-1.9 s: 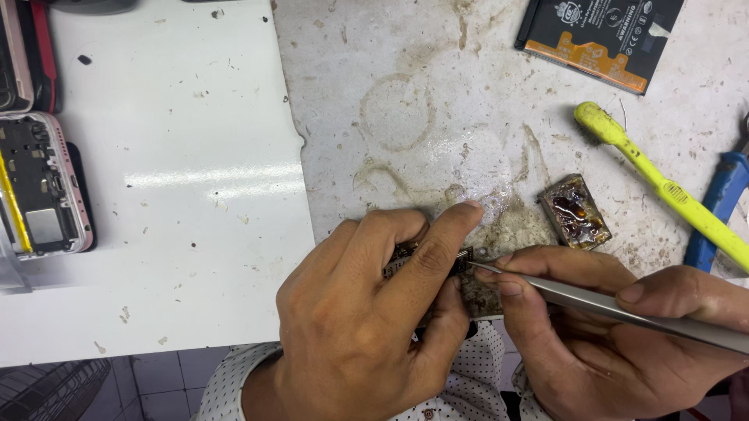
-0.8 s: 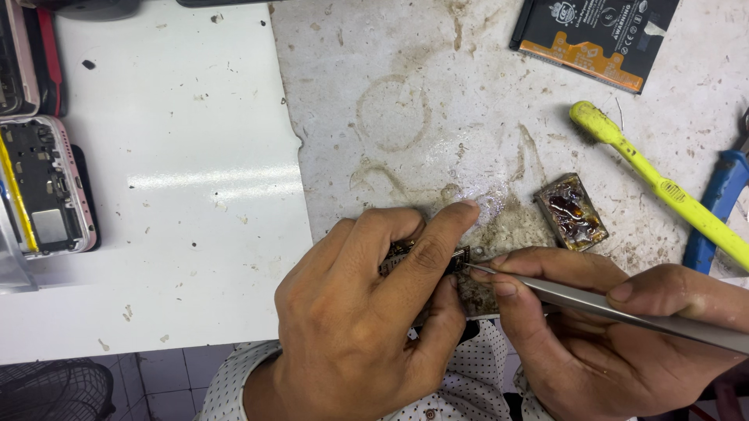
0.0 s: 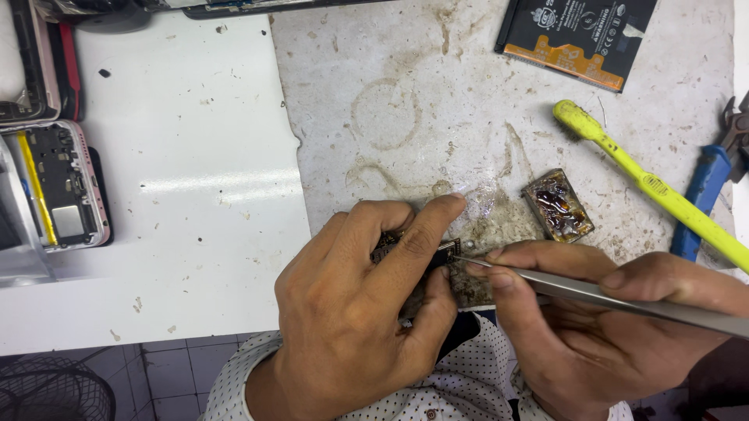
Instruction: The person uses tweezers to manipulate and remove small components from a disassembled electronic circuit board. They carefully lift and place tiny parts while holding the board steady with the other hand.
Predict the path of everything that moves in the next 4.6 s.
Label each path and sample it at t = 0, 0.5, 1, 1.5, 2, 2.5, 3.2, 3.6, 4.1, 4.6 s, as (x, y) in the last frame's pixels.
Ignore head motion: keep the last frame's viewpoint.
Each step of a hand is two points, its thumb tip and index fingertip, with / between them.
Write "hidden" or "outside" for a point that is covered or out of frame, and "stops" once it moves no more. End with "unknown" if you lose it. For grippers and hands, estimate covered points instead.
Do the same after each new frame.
metal tweezers: (609, 297) (503, 199) stops
yellow toothbrush: (658, 187) (658, 187) (658, 187) outside (568, 359) (561, 358) (557, 359) (557, 357) (562, 368) (556, 342)
phone circuit board: (412, 257) (432, 265) (438, 274) (443, 280) (435, 276) (434, 267) (436, 262) (435, 270) (440, 266) (430, 258)
left hand: (440, 271)/(454, 193) (456, 281)/(466, 201) (464, 291)/(464, 214) (465, 294)/(465, 223) (460, 299)/(460, 217) (457, 289)/(453, 211) (458, 290)/(452, 211) (459, 291)/(451, 212) (470, 288)/(464, 210) (468, 297)/(451, 189)
right hand: (484, 296)/(475, 266) (672, 203)/(711, 191) outside (708, 210)/(748, 187) (533, 331)/(496, 253) (533, 326)/(494, 247) (523, 318)/(501, 245) (526, 328)/(499, 244) (529, 324)/(501, 240) (523, 315)/(485, 235)

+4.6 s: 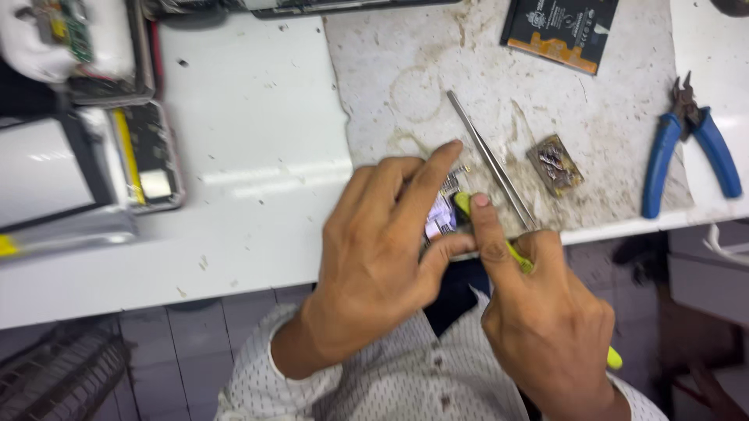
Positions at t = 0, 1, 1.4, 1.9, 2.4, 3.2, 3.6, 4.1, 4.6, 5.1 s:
yellow toothbrush: (538, 278) (532, 244) (663, 163) (669, 138) stops
phone circuit board: (440, 205) (437, 219) (449, 230) (451, 227) (455, 210) (454, 208) (452, 212) (472, 215) (435, 174) (443, 189)
left hand: (469, 241)/(457, 143) (463, 248)/(446, 160) (470, 260)/(466, 196) (478, 250)/(473, 193) (466, 236)/(472, 174) (422, 249)/(473, 167) (426, 248)/(479, 169) (450, 244)/(485, 172) (454, 206)/(419, 118) (468, 230)/(443, 135)
right hand: (509, 275)/(475, 201) (510, 268)/(469, 204) (637, 189)/(642, 152) (489, 224)/(497, 209) (481, 214)/(493, 208) (487, 211)/(499, 204) (485, 214)/(497, 209) (501, 219)/(513, 204) (684, 155)/(694, 149) (592, 174)/(614, 175)

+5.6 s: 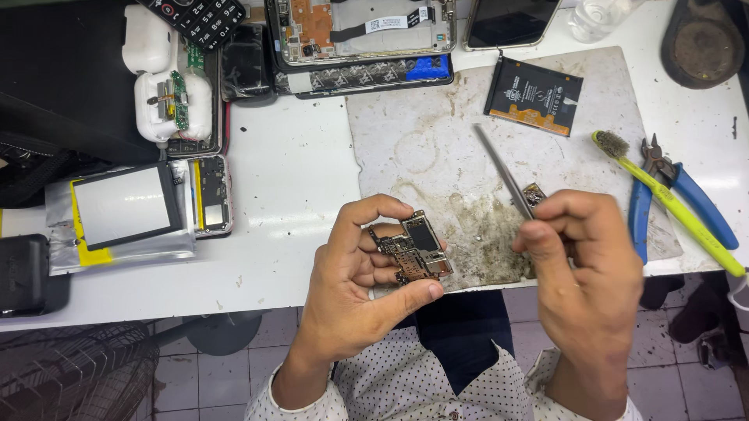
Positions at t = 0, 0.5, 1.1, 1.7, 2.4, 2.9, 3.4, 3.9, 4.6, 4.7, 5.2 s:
metal tweezers: (515, 193) (599, 301) (564, 333) (469, 219) (471, 192) stops
phone circuit board: (412, 250) (408, 252) (402, 258) (401, 231) (414, 213) (430, 219) (447, 236) (449, 243) stops
small thin metal blade: hidden hidden hidden hidden hidden hidden (500, 257) (490, 254) (488, 249) stops
left hand: (436, 284)/(406, 209) (430, 280)/(405, 217) (426, 278)/(391, 229) (430, 260)/(380, 189) (450, 239)/(406, 182) (470, 252)/(446, 197) (474, 258)/(457, 213) (474, 251)/(460, 227) (467, 244)/(466, 230) stops
right hand: (520, 221)/(536, 210) (509, 263)/(534, 261) (479, 291)/(532, 288) (505, 242)/(521, 209) outside unknown

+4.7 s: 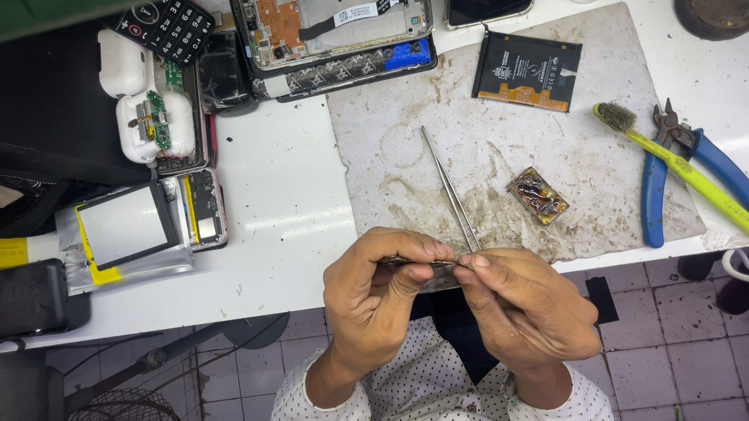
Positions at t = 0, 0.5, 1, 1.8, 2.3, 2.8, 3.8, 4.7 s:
small thin metal blade: (456, 263) (456, 262) (453, 266) (453, 277) (452, 278) (452, 268) stops
left hand: (426, 263)/(426, 250) (428, 264)/(427, 250) (428, 258)/(427, 256) (424, 261)/(424, 268) (422, 262)/(424, 267) (426, 259)/(425, 250) stops
right hand: (464, 262)/(482, 252) (464, 262)/(481, 252) (452, 266)/(469, 260) (455, 276)/(469, 273) (463, 278)/(473, 273) (464, 266)/(481, 251) stops

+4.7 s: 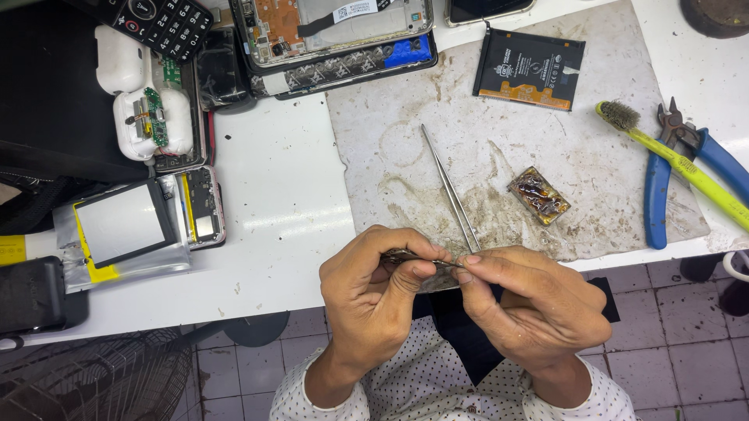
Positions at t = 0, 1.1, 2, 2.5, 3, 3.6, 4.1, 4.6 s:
small thin metal blade: (456, 265) (457, 268) (452, 270) (455, 265) (457, 264) (452, 268) (463, 258) (468, 275)
right hand: (466, 262)/(482, 247) (463, 263)/(480, 251) (459, 275)/(465, 276) (464, 279)/(467, 279) (467, 282)/(467, 275) (464, 276)/(465, 266) (470, 266)/(485, 248) (470, 271)/(493, 254)

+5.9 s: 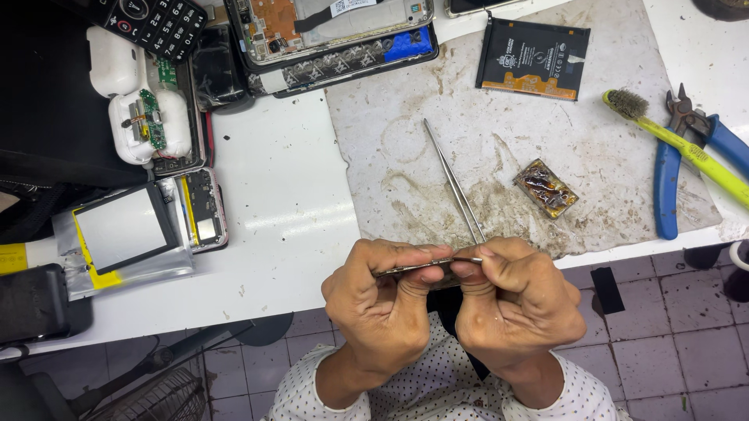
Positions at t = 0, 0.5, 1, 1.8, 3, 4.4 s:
right hand: (463, 249)/(482, 266) (461, 244)/(488, 269) (462, 246)/(483, 269) (460, 242)/(487, 272) (450, 253)/(490, 275) (446, 253)/(484, 273)

